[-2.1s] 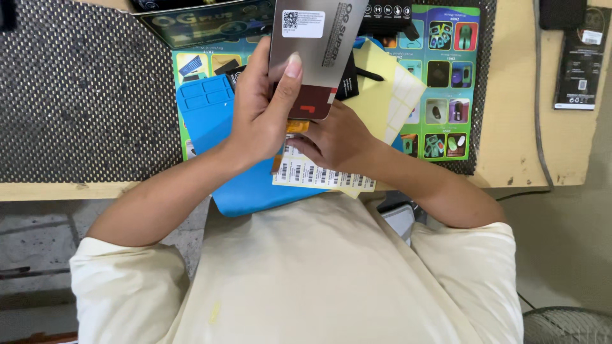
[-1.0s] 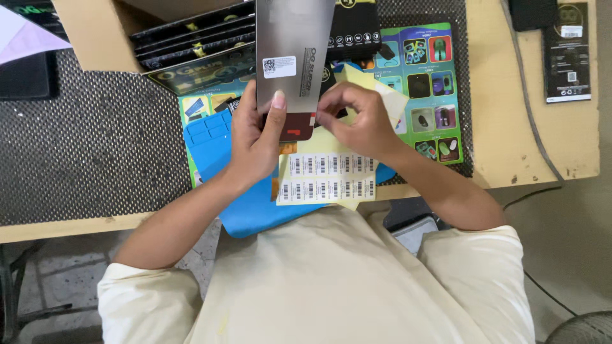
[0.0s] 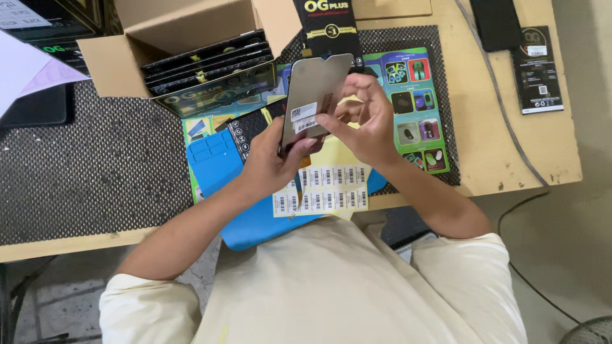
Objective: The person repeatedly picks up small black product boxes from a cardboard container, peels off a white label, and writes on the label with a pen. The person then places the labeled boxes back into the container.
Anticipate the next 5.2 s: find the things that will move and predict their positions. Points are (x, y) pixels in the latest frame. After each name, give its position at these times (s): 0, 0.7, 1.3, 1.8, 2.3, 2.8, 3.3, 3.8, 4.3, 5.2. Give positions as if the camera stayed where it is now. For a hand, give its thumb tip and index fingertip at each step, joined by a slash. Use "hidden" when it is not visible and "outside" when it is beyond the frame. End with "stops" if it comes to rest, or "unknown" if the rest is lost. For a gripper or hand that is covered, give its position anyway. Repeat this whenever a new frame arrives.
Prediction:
phone display with orange flex cable: (314, 103) (274, 95) (270, 99) (287, 96) (293, 126) (292, 121) stops
small white barcode label: (305, 124) (279, 112) (275, 114) (293, 107) (302, 135) (302, 126) stops
pen with black grip: (336, 112) (336, 112) (347, 87) (403, 90) (371, 123) (360, 114) stops
left hand: (308, 139)/(300, 136) (259, 110)/(268, 86) (256, 109)/(269, 86) (297, 125)/(291, 98) (313, 132)/(304, 119) (307, 128)/(301, 118) (309, 129)/(303, 119) (307, 127)/(301, 118) stops
right hand: (320, 116)/(344, 87) (351, 89)/(348, 83) (385, 91)/(361, 79) (358, 86)/(362, 80) (316, 120)/(331, 118) (314, 110)/(330, 120) (312, 111)/(327, 120) (309, 108)/(325, 117) (310, 107)/(325, 117) (318, 106)/(330, 118)

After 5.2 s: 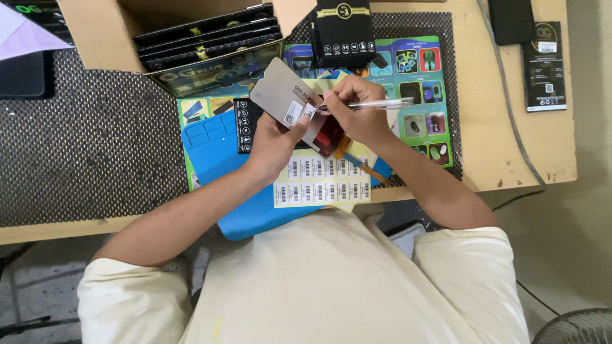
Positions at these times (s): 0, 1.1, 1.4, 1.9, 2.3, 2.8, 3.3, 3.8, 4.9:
phone display with orange flex cable: (298, 107) (331, 122) (375, 82) (390, 33) (332, 64) hidden hidden hidden hidden
small white barcode label: (308, 113) (330, 133) (369, 96) (385, 35) hidden hidden hidden hidden hidden
pen with black grip: (371, 105) (352, 85) (345, 78) stops
black OG Plus sleeve: (285, 125) (285, 125) (293, 119) (290, 107) (277, 96) (306, 89) (215, 52) (207, 8) (198, 13)
black OG Plus sleeve: (344, 19) (344, 19) (344, 19) (344, 19) (344, 19) (344, 19) (344, 19) (344, 19) (295, 52)
left hand: (315, 115)/(306, 102) (324, 133)/(331, 121) (320, 150)/(309, 85) (323, 125)/(295, 72) (320, 116)/(280, 62) (289, 94)/(275, 43) (165, 52)/(140, 53) (196, 35)/(200, 20) (294, 118)/(246, 42)
right hand: (327, 94)/(339, 107) (353, 84)/(342, 65) (406, 48)/(402, 23) (440, 32)/(453, 12) (375, 64)/(378, 49) (358, 84)/(354, 60) (396, 51)/(392, 34) (366, 40)/(374, 25) (358, 101)/(357, 84)

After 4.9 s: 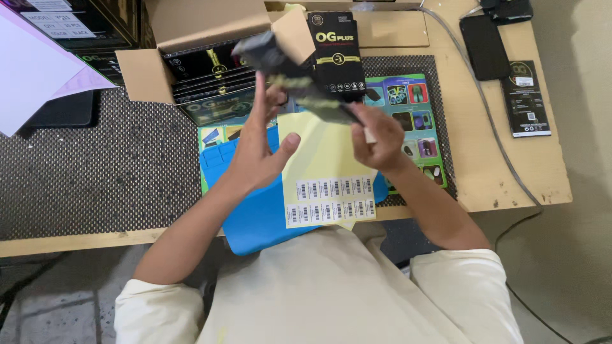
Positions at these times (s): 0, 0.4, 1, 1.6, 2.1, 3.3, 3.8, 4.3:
black OG Plus sleeve: (298, 84) (296, 116) (300, 126) (301, 121) (290, 134) (279, 140) stops
phone display with orange flex cable: hidden hidden hidden (349, 94) (413, 86) (330, 79) (335, 83) (330, 86)
left hand: (296, 136)/(259, 77) (317, 152)/(266, 80) (313, 148)/(310, 99) (318, 145)/(296, 95) (312, 160)/(300, 107) (319, 157)/(319, 135) (313, 146)/(325, 154) (317, 153)/(328, 159)
right hand: (354, 125)/(352, 111) (321, 171)/(320, 136) (341, 128)/(335, 129) (389, 81)/(382, 97) (476, 57)/(455, 85) (337, 131)/(333, 118) (342, 125)/(337, 114) (342, 129)/(334, 119)

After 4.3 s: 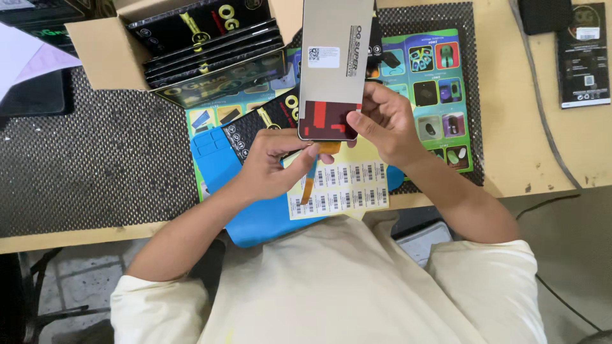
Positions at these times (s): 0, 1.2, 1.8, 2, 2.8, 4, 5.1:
phone display with orange flex cable: (334, 59) (335, 55) (333, 57) (348, 49) (423, 23) (317, 69) (292, 154)
left hand: (318, 148)/(332, 154) (305, 137)/(327, 148) (326, 143)/(329, 126) (321, 133)/(332, 134) (338, 167)/(342, 157) (327, 147)/(325, 131) (296, 176)/(289, 153)
right hand: (350, 114)/(340, 100) (347, 114)/(336, 99) (343, 114)/(334, 99) (356, 103)/(348, 90) (427, 50)/(421, 42) (339, 117)/(327, 106) (326, 155)/(324, 126)

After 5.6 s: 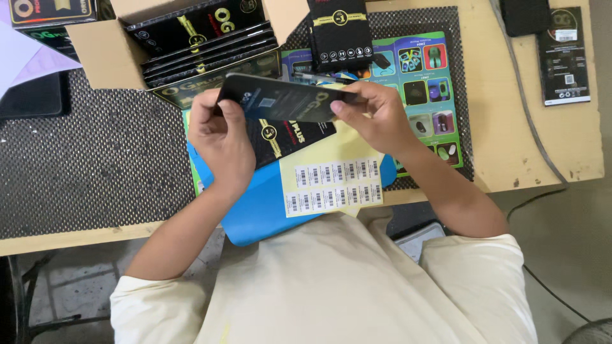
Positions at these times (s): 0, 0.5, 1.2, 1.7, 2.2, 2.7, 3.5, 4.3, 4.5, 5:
phone display with orange flex cable: (289, 98) (311, 71) (325, 83) (285, 46) (300, 50) (282, 33) (332, 122) (334, 117) (330, 115) (325, 85)
clear printed protective film: (289, 98) (311, 71) (317, 89) (306, 98) (329, 124) (315, 117) (339, 106) (334, 99) (335, 104) (332, 86)
left hand: (221, 103)/(234, 105) (261, 97)/(266, 88) (305, 127)/(302, 108) (275, 115)/(263, 100) (280, 122)/(262, 91) (267, 113)/(250, 78) (304, 136)/(311, 135) (280, 103)/(301, 106) (283, 103)/(304, 117) (268, 102)/(289, 120)
right hand: (334, 106)/(333, 105) (368, 78)/(371, 48) (347, 88)/(354, 88) (386, 105)/(390, 103) (413, 97)/(413, 91) (393, 99)/(392, 98) (393, 56)/(396, 69) (408, 62)/(405, 74) (409, 64)/(407, 73) (400, 55)/(401, 63)

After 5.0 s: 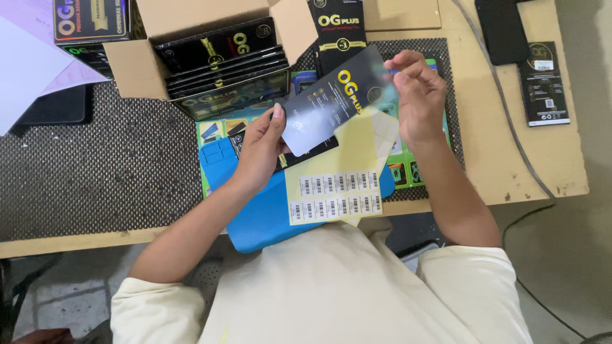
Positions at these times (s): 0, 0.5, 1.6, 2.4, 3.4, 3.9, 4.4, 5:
phone display with orange flex cable: (330, 100) (318, 92) (329, 96) (326, 93) (329, 97) (318, 89) stops
clear printed protective film: (337, 101) (318, 92) (331, 96) (328, 93) (337, 97) (318, 89) stops
left hand: (279, 113)/(296, 131) (269, 111)/(296, 105) (280, 115)/(296, 94) (303, 133)/(305, 102) (301, 128)/(304, 107) (288, 121)/(293, 103) (287, 126)/(288, 98) (286, 121)/(284, 95)
right hand: (397, 76)/(398, 83) (331, 131)/(324, 112) (403, 73)/(376, 45) (374, 77)/(372, 82) (404, 75)/(402, 85) (400, 70)/(393, 66) (323, 139)/(311, 118) (388, 78)/(373, 47)

